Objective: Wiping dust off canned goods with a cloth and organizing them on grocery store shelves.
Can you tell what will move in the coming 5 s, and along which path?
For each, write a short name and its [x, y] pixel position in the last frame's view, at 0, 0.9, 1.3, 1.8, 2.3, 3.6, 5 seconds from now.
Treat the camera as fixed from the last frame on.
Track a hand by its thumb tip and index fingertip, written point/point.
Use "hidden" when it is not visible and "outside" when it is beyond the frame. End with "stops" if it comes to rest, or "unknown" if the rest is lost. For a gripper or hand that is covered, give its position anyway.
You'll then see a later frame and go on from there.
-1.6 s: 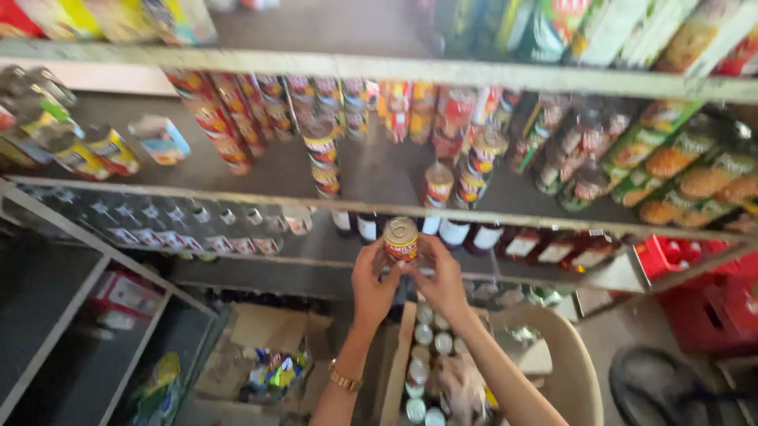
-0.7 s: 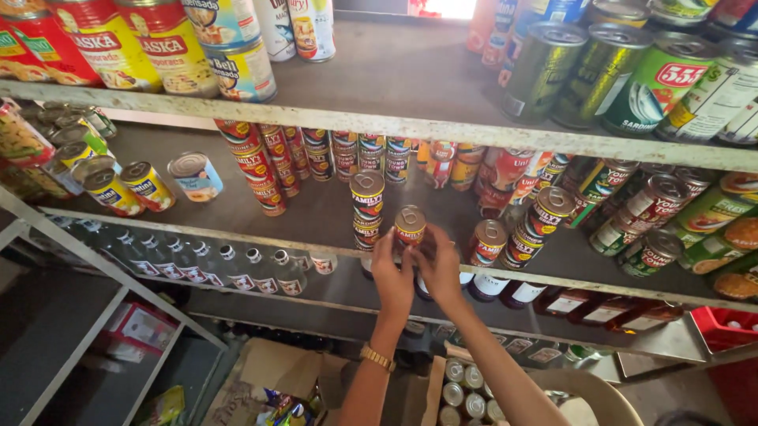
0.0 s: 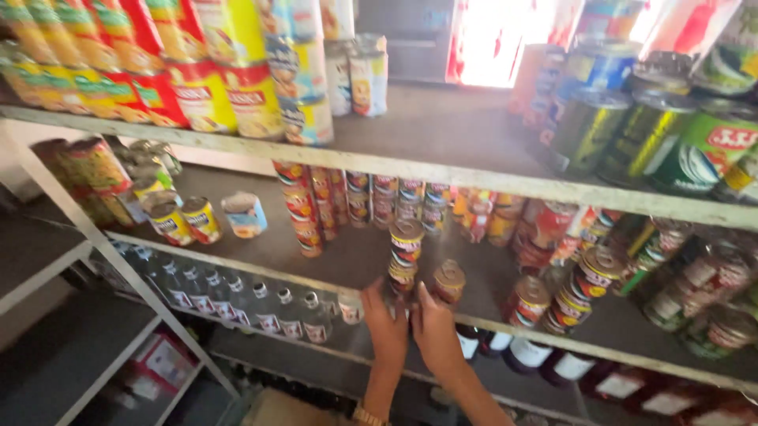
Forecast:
red Family's sardine can: [527, 302] [520, 296] [542, 330] outside outside outside outside
left hand: [397, 297]/[382, 279] [523, 317]/[492, 278] [562, 346]/[531, 309] outside outside outside outside
right hand: [418, 307]/[421, 281] [531, 327]/[540, 301] [561, 365]/[563, 338] outside outside outside outside

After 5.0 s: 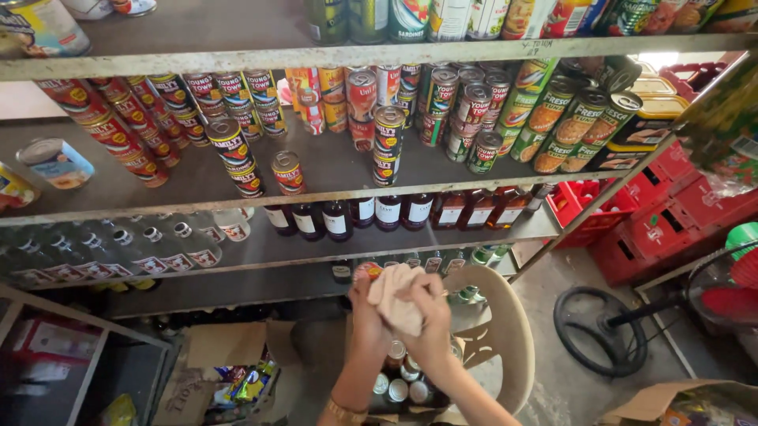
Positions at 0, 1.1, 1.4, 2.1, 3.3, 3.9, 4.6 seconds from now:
red Family's sardine can: [370, 278] [376, 296] [373, 290] [393, 304] [402, 298] [406, 305] [408, 304]
beige cloth: [399, 296] [418, 306] [416, 310] [416, 288] [426, 286] [422, 266] [428, 273]
left hand: [361, 278]/[367, 274] [356, 287]/[361, 283] [359, 282]/[361, 277] [373, 287]/[389, 283] [376, 288]/[397, 280] [394, 287]/[406, 284] [394, 282]/[407, 284]
right hand: [384, 318]/[399, 297] [415, 329]/[411, 304] [403, 341]/[397, 314] [412, 273]/[407, 255] [420, 267]/[420, 240] [416, 264]/[420, 237] [430, 259]/[426, 245]

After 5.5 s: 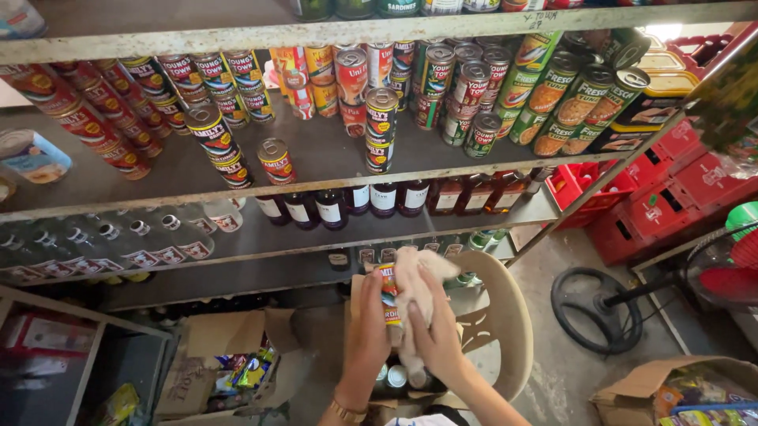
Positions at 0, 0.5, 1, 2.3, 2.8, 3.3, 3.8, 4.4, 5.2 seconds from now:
red Family's sardine can: [388, 296] [390, 292] [392, 291] [404, 298] [402, 305] [410, 308] [390, 295] [396, 298] [387, 287]
beige cloth: [415, 293] [416, 287] [412, 268] [443, 262] [436, 299] [444, 299] [448, 305] [420, 284] [420, 293]
left hand: [385, 303]/[375, 272] [364, 274]/[386, 274] [394, 309]/[369, 266] [427, 314]/[416, 280] [425, 320]/[408, 284] [421, 325]/[408, 290] [415, 298]/[386, 271] [386, 272]/[404, 271] [371, 271]/[403, 268]
right hand: [414, 305]/[424, 269] [418, 288]/[423, 263] [418, 273]/[420, 253] [447, 261]/[450, 240] [422, 307]/[438, 287] [427, 297]/[449, 284] [444, 298]/[456, 281] [406, 285]/[419, 272] [407, 316]/[398, 296]

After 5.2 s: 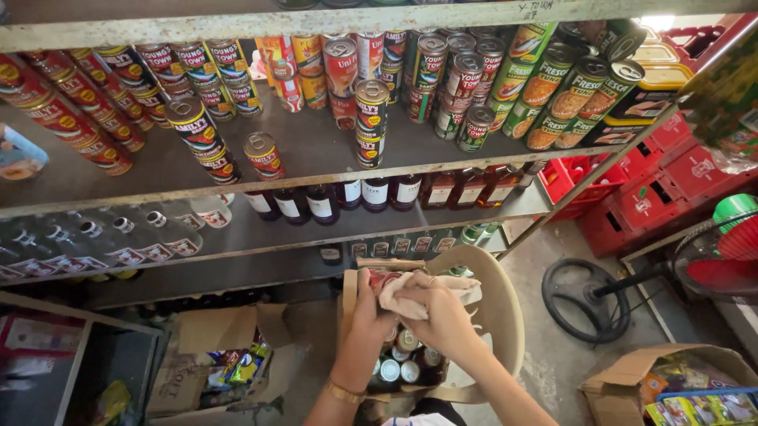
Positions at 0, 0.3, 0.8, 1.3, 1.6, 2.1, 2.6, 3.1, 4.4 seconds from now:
red Family's sardine can: [381, 285] [387, 288] [394, 292] [395, 283] [393, 311] [391, 318] [388, 324] [389, 330] [240, 120]
beige cloth: [415, 295] [413, 282] [419, 282] [455, 286] [408, 278] [413, 283] [409, 330] [409, 309] [409, 309]
left hand: [365, 268]/[398, 266] [370, 271]/[392, 266] [374, 273]/[394, 270] [376, 268]/[392, 261] [389, 288]/[394, 274] [397, 317]/[379, 284] [382, 306]/[391, 304] [386, 325]/[384, 319] [233, 161]/[215, 147]
right hand: [401, 317]/[393, 297] [413, 301]/[399, 284] [428, 304]/[407, 282] [460, 270]/[466, 249] [397, 296]/[389, 273] [404, 323]/[395, 294] [407, 319]/[404, 292] [395, 320]/[392, 310] [238, 147]/[237, 112]

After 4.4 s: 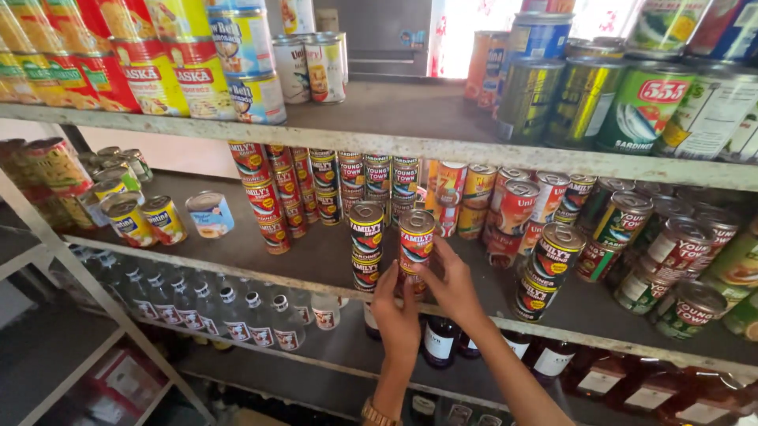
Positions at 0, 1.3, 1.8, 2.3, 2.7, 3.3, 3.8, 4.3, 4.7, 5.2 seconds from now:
black Family's sardine can: [554, 252] [554, 252] [554, 252] [578, 248] [571, 371] outside outside outside outside outside
black Family's sardine can: [366, 227] [350, 228] [360, 233] stops
left hand: [407, 279]/[394, 261] [356, 285]/[337, 265] [493, 313]/[485, 304] [588, 266]/[565, 235] [616, 389]/[577, 351] outside outside outside outside outside
right hand: [415, 267]/[422, 235] [368, 302]/[365, 277] [523, 322]/[531, 307] [578, 282]/[606, 249] [585, 417]/[595, 371] outside outside outside outside outside

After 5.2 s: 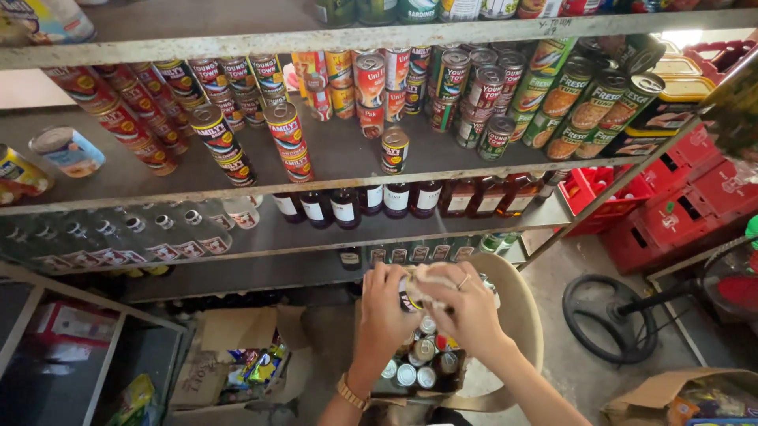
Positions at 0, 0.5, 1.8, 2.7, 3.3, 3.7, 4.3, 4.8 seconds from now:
black Family's sardine can: [410, 295] [414, 297] [397, 279] [390, 277] [397, 280] [402, 282] [404, 288] [401, 289]
beige cloth: [434, 290] [431, 285] [426, 277] [417, 273] [395, 257] [421, 280] [421, 284] [421, 265]
left hand: [423, 305]/[409, 277] [429, 300]/[408, 280] [379, 259]/[405, 258] [378, 258]/[391, 261] [394, 276]/[385, 261] [370, 261]/[395, 252] [395, 268]/[389, 258] [392, 269]/[397, 269]
right hand: [430, 303]/[419, 285] [436, 296]/[417, 277] [419, 307]/[404, 289] [417, 293]/[407, 274] [383, 295]/[376, 261] [425, 264]/[414, 246] [430, 263]/[419, 247] [416, 262]/[415, 233]

